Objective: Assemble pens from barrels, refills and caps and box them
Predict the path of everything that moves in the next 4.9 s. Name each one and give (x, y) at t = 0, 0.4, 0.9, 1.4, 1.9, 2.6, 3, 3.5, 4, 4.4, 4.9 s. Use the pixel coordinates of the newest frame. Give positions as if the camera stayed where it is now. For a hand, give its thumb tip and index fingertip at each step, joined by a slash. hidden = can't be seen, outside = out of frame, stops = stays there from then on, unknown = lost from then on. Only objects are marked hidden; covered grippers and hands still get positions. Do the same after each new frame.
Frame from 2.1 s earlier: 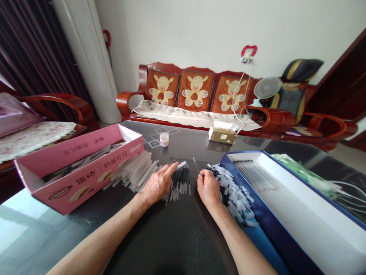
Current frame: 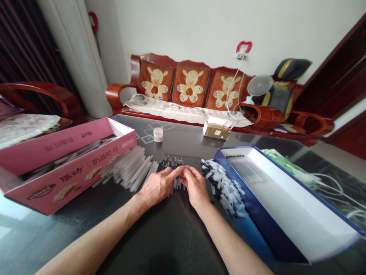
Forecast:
translucent pen barrel: (174, 171) (174, 171) (172, 172) (172, 173) (173, 175) (169, 175) (164, 176) stops
left hand: (172, 178)/(183, 167) (171, 178)/(181, 168) (172, 178)/(179, 169) (176, 178)/(179, 168) (176, 178)/(180, 171) (176, 179)/(177, 175) stops
right hand: (184, 167)/(183, 168) (199, 164)/(196, 161) (209, 186)/(202, 184) (189, 172)/(188, 170) (184, 174)/(184, 171) (182, 174)/(182, 172) (183, 174)/(182, 176) stops

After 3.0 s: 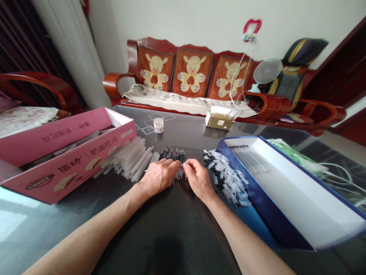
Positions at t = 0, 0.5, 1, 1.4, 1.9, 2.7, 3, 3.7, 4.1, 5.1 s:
translucent pen barrel: (165, 167) (165, 165) (164, 165) (164, 164) (164, 165) (165, 165) (165, 165) (169, 154) (172, 154) (177, 164)
translucent pen cap: hidden hidden hidden hidden hidden hidden hidden hidden (206, 153) (191, 161)
left hand: (179, 169)/(179, 167) (180, 170)/(180, 167) (179, 169)/(180, 167) (179, 169)/(180, 167) (179, 170)/(180, 167) (180, 170)/(180, 168) (180, 170)/(180, 168) (172, 152)/(172, 146) (174, 157)/(177, 152) (178, 167)/(183, 159)
right hand: (185, 165)/(183, 166) (187, 165)/(184, 169) (186, 166)/(184, 168) (186, 166)/(184, 169) (186, 166)/(182, 167) (186, 165)/(183, 170) (185, 165)/(182, 171) (177, 174)/(176, 175) (207, 163)/(202, 160) (191, 163)/(190, 160)

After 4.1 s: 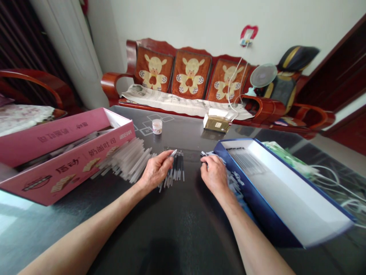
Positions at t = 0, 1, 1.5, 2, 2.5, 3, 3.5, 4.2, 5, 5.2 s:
translucent pen barrel: (171, 156) (176, 165) (176, 168) (174, 170) (175, 170) (179, 170) (245, 150) (260, 157) hidden hidden
translucent pen cap: (204, 154) (189, 162) (184, 167) (182, 169) (180, 171) hidden hidden hidden hidden hidden
left hand: (173, 158)/(176, 153) (176, 168)/(182, 161) (178, 172)/(183, 167) (178, 172)/(174, 178) (177, 174)/(173, 177) (178, 171)/(181, 166) (172, 166)/(180, 155) (167, 162)/(173, 153) (149, 153)/(152, 150) (154, 160)/(155, 157)
right hand: (204, 165)/(200, 162) (189, 164)/(188, 161) (187, 168)/(184, 164) (186, 168)/(183, 166) (183, 169)/(182, 168) (182, 173)/(179, 172) (253, 154)/(249, 153) (267, 161)/(265, 162) (183, 169)/(180, 167) (185, 171)/(181, 169)

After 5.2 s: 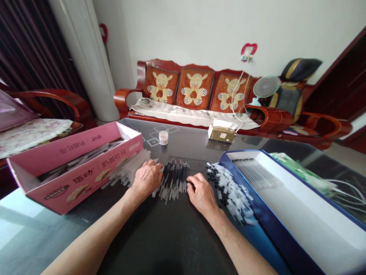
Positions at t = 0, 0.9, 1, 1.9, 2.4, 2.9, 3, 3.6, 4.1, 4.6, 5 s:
translucent pen barrel: (156, 162) (157, 163) (157, 163) (166, 171) (173, 160) (179, 168) (179, 168) (176, 171) (177, 175) stops
black ink refill: hidden hidden hidden (196, 170) (203, 167) (200, 164) (200, 164) (194, 170) (187, 173) hidden hidden
left hand: (160, 172)/(162, 169) (160, 176)/(162, 176) (161, 175)/(161, 177) (169, 167)/(170, 158) (171, 167)/(172, 167) (171, 174)/(177, 165) (171, 174)/(178, 165) (178, 178)/(182, 170) stops
right hand: (190, 184)/(186, 181) (195, 183)/(188, 179) (195, 183)/(188, 179) (202, 179)/(197, 175) (202, 170)/(201, 163) (212, 163)/(209, 163) (211, 163)/(208, 163) (189, 173)/(185, 171) (195, 169)/(194, 170) (212, 176)/(208, 174) (205, 175)/(203, 172)

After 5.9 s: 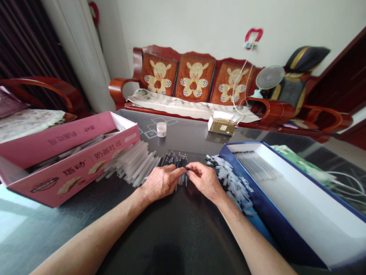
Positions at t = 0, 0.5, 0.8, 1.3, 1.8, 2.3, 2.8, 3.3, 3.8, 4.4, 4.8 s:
translucent pen barrel: (177, 171) (176, 171) (176, 170) (175, 171) (175, 170) (173, 171) (172, 172) (168, 173) (167, 173) (166, 172) (170, 157)
left hand: (179, 175)/(185, 171) (178, 176)/(185, 169) (178, 176)/(184, 170) (178, 176)/(183, 172) (180, 174)/(182, 170) (179, 175)/(182, 173) (179, 175)/(179, 175) (181, 175)/(179, 176) (181, 176)/(179, 177) (182, 176)/(182, 173) (173, 156)/(174, 164)
right hand: (188, 171)/(186, 168) (187, 173)/(180, 167) (188, 171)/(180, 166) (187, 171)/(180, 167) (188, 167)/(185, 165) (184, 171)/(183, 168) (184, 172)/(183, 170) (187, 167)/(184, 176) (186, 170)/(186, 179) (185, 170)/(184, 176) (189, 164)/(185, 172)

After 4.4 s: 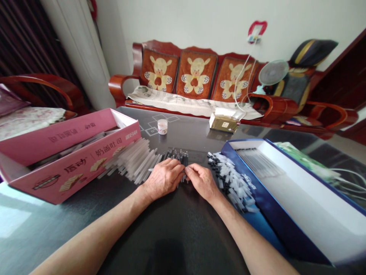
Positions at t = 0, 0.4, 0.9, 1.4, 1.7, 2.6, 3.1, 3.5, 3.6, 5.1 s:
translucent pen barrel: (168, 169) (172, 154) (169, 158) (177, 158) (178, 159) (183, 168) (188, 175) (187, 177) (186, 178) (191, 181)
translucent pen cap: hidden hidden hidden hidden hidden (202, 171) (197, 175) (194, 177) (193, 177) hidden
left hand: (184, 173)/(184, 170) (174, 153)/(175, 161) (175, 154)/(175, 146) (182, 159)/(184, 157) (182, 161)/(185, 158) (187, 170)/(191, 164) (189, 177)/(196, 172) (190, 180)/(196, 179) (189, 179)/(189, 184) (188, 182)/(198, 169)

